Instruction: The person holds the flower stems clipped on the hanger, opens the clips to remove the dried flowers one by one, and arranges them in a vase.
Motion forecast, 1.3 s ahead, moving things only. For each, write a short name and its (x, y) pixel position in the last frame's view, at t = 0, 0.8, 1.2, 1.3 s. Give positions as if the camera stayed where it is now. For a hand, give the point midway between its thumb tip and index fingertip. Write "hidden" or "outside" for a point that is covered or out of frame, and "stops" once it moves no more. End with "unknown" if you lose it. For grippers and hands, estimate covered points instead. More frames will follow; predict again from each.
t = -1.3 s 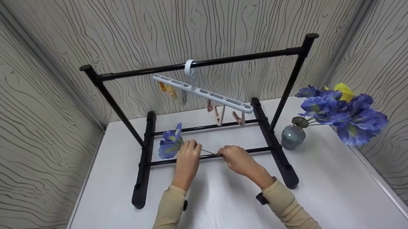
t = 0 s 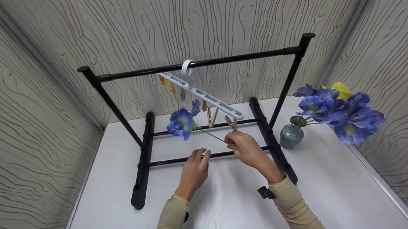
blue iris flower with stem: (182, 122) (262, 76) (288, 69) hidden
left hand: (213, 160) (206, 175) (204, 180) unknown
right hand: (232, 150) (258, 129) (275, 122) unknown

